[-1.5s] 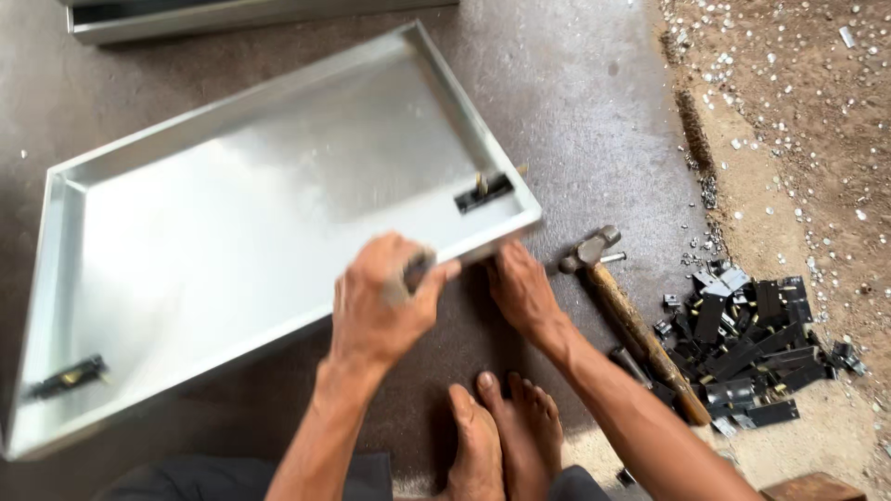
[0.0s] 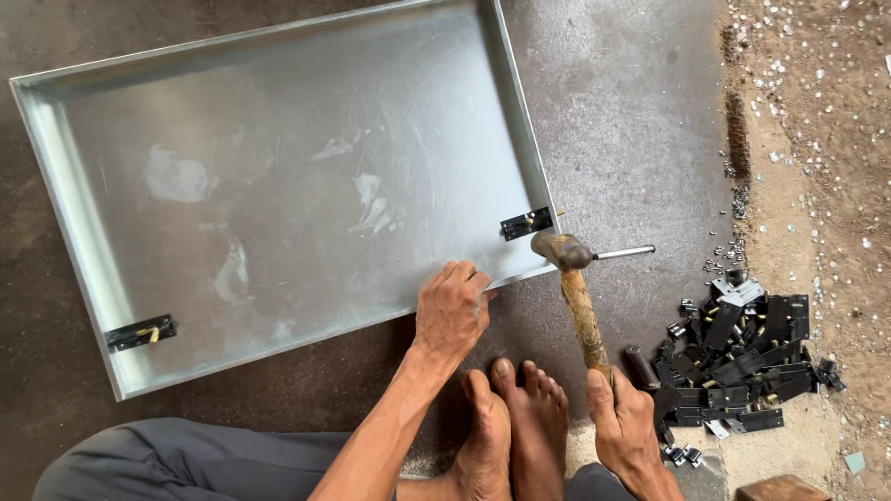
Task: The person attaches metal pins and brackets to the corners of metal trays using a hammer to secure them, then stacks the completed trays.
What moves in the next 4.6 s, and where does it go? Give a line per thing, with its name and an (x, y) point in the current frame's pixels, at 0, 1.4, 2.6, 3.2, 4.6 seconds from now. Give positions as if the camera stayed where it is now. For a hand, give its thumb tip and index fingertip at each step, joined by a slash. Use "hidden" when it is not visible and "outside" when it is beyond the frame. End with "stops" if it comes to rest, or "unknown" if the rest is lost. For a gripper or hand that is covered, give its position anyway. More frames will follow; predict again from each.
metal tray with two latches: (285, 195) (297, 192) (297, 192) (297, 192) outside
wooden-handled ball-peen hammer: (585, 323) (607, 310) (600, 300) (620, 353) hidden
left hand: (489, 288)/(485, 281) (497, 208)/(486, 209) (493, 218)/(486, 203) (529, 216)/(492, 210) outside
right hand: (597, 375)/(597, 396) (613, 377)/(612, 386) (613, 364)/(604, 368) (641, 405)/(647, 398) outside

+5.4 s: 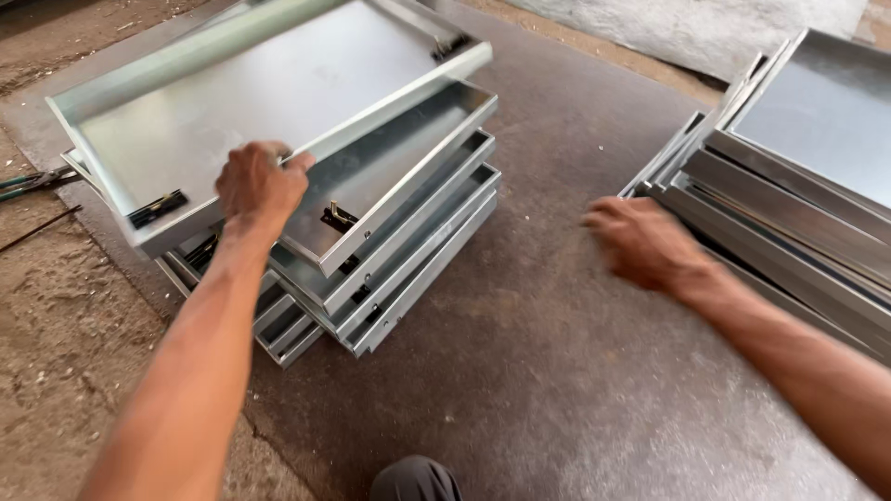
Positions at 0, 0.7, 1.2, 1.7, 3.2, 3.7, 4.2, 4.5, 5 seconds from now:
metal tray with two latches: (271, 100) (448, 82) (448, 82) hidden hidden hidden hidden hidden hidden
shallow galvanized metal tray: (828, 118) outside outside (649, 426) (651, 448) stops
black latch bracket with brass pin: hidden hidden hidden hidden outside (750, 471) (763, 468) (770, 472) (797, 485)
left hand: (311, 161)/(294, 170) (645, 438)/(638, 430) (720, 485)/(699, 461) (603, 491)/outside outside (739, 481)/(748, 462) (755, 469)/(764, 465) (760, 471)/(769, 467) (789, 490)/(789, 474)
right hand: (604, 233)/(585, 220) outside outside outside outside outside (813, 486)/(804, 467) outside/(807, 498) outside

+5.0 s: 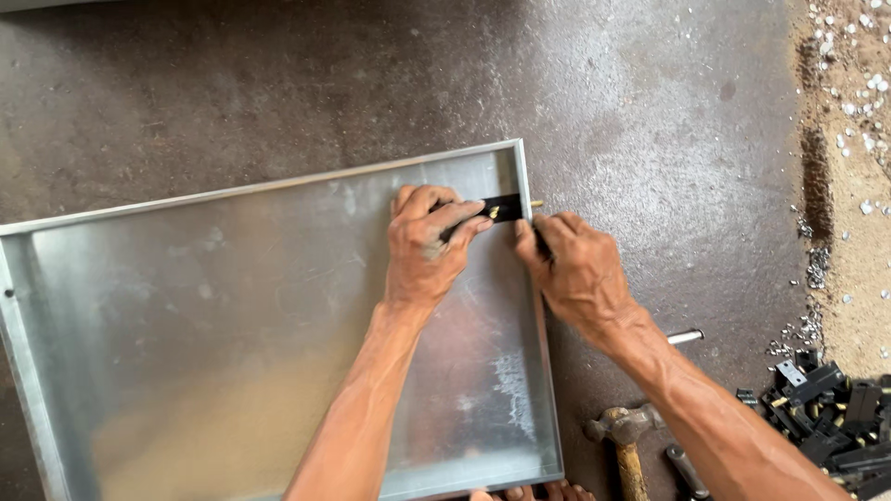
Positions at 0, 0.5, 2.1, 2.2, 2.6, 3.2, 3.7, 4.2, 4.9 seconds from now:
wooden-handled ball-peen hammer: (631, 473) (631, 473) (724, 283) (749, 300) (713, 342) outside (673, 295) (736, 352) (695, 400)
thin silver punch: (682, 337) (682, 337) (682, 337) (635, 348) (507, 171) (506, 184) (520, 186) (569, 252) (608, 374)
thick dark cylindrical rivet setter: (686, 470) (686, 470) (686, 470) (686, 470) (686, 470) (686, 470) (686, 470) (686, 470) (522, 170)
black latch bracket with brass pin: (496, 210) (517, 216) (520, 207) stops
left hand: (488, 224)/(480, 204) (501, 220)/(493, 203) (544, 280)/(556, 268) (613, 345)/(632, 326) (527, 195)/(531, 173) (507, 195)/(516, 169) (500, 200)/(519, 177) (566, 293)/(601, 276) (529, 191)/(542, 157)
right hand: (521, 231)/(532, 220) (614, 413)/(639, 387) (721, 353)/(706, 381) (735, 364)/(713, 392) (727, 410)/(711, 442) (829, 413)/(763, 401) (660, 360)/(668, 375) (742, 393)/(752, 430) (709, 445)/(718, 452)

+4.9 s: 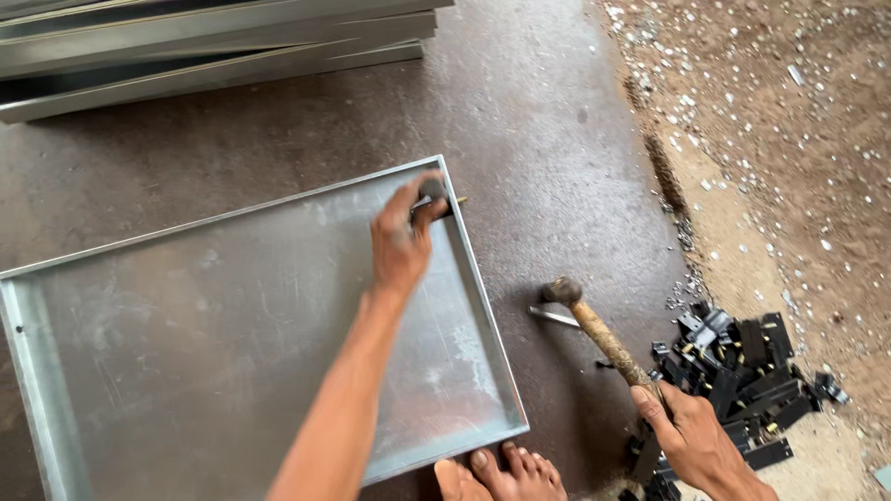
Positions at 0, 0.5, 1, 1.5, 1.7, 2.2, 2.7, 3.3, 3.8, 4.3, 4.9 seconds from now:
shallow galvanized metal tray: (258, 348) (258, 348) (258, 348) (258, 348) (258, 348) (258, 348) (258, 348) (263, 353) (171, 308) (283, 348) (286, 352)
wooden-handled ball-peen hammer: (608, 345) (731, 220) (714, 232) (626, 325) (643, 367) (643, 367) (643, 367) (643, 367) (643, 367) (603, 344) (630, 317)
thick dark cylindrical rivet setter: (432, 192) (437, 197) (435, 197) (518, 264) (547, 304) stops
black latch bracket with brass pin: (433, 210) (433, 210) (433, 210) (433, 210) (433, 210) (433, 210) (433, 210) (433, 210) (400, 164) (432, 204) (438, 206)
left hand: (443, 208)/(443, 181) (428, 209)/(434, 184) (426, 213)/(430, 188) (444, 231)/(432, 199) (434, 228)/(422, 210) (414, 262)/(406, 238) (380, 487)/(359, 473) (386, 488)/(361, 475) (210, 426)/(164, 438) (398, 487)/(370, 491) (394, 455)/(383, 445)
right hand: (641, 390)/(657, 401) (650, 287)/(625, 306) (628, 272)/(599, 282) (655, 361)/(673, 361) (691, 289)/(698, 284) (691, 257)/(702, 264) (695, 261)/(702, 272) (664, 259)/(669, 254) (491, 282)/(476, 264) (591, 368)/(599, 336) (643, 382)/(652, 371)

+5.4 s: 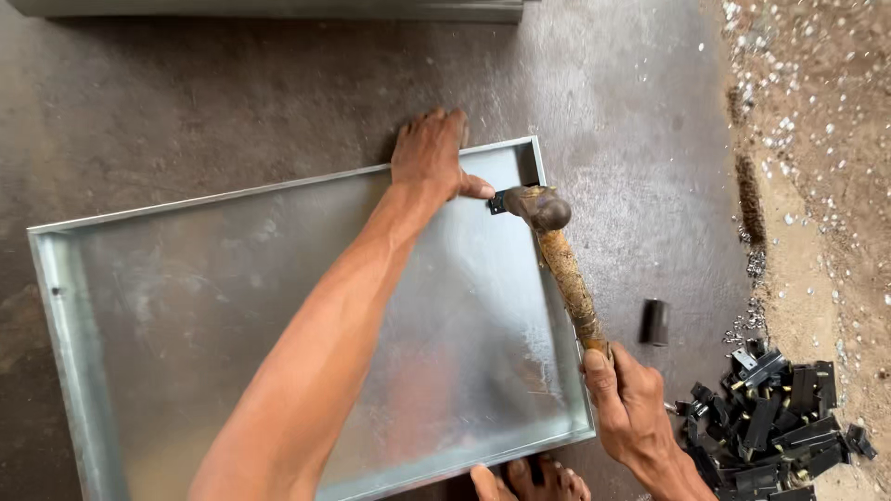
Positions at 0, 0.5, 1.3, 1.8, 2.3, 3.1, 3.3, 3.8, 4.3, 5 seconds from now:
shallow galvanized metal tray: (306, 331) (306, 331) (306, 331) (306, 331) (306, 331) (306, 331) (306, 331) (306, 331) (306, 331) (353, 396)
wooden-handled ball-peen hammer: (572, 289) (565, 285) (595, 304) (548, 297) (547, 283) (566, 289) (870, 307) (652, 320) (642, 260) (659, 302)
black latch bracket with brass pin: (504, 202) (504, 202) (504, 202) (504, 202) (504, 202) (504, 202) (504, 202) (504, 202) (504, 202) (174, 418)
left hand: (489, 200)/(459, 131) (487, 203)/(454, 156) (486, 203)/(454, 153) (485, 207)/(454, 121) (489, 205)/(456, 119) (489, 202)/(457, 115) (490, 201)/(455, 109) (513, 187)/(482, 156) (481, 271)/(456, 254) unknown
right hand: (592, 357)/(590, 379) (592, 347)/(593, 384) (607, 367)/(599, 385) (586, 352)/(584, 385) (576, 349)/(568, 376) (610, 340)/(598, 370) (709, 342)/(662, 351) (671, 405)/(665, 377) (668, 319)/(649, 349) (522, 371)/(538, 310)

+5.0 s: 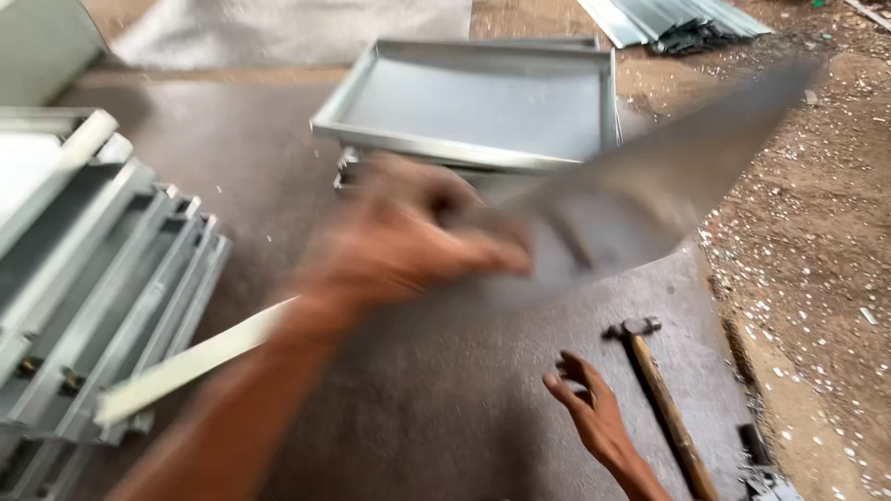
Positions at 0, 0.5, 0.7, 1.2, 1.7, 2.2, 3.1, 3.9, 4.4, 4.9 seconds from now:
shallow galvanized metal tray: (487, 264) (363, 304) (425, 312) (456, 297) stops
wooden-handled ball-peen hammer: (664, 404) (664, 404) (664, 404) (664, 404) (664, 404) (664, 404) (664, 404) (664, 404) (659, 344) (612, 402)
black latch bracket with brass pin: (412, 305) (138, 326) (281, 344) (409, 335) stops
black latch bracket with brass pin: hidden hidden hidden (732, 453) (610, 434) (497, 369) (546, 374) (570, 376) (566, 376) (560, 380)
left hand: (462, 226)/(436, 202) (325, 373)/(323, 320) (353, 410)/(359, 382) (502, 427)/(488, 411) (616, 431)/(609, 432) (489, 370)/(490, 348) (543, 382)/(539, 370) (566, 379)/(562, 373) (568, 389)/(554, 375) (560, 382)/(551, 378)
right hand: (554, 378)/(566, 353) (502, 361)/(516, 345) (515, 396)/(507, 392) (704, 445)/(757, 429) (662, 453)/(661, 444) (532, 489)/(539, 464) (580, 370)/(586, 345) (607, 393)/(617, 390) (664, 429)/(670, 433) (627, 481)/outside

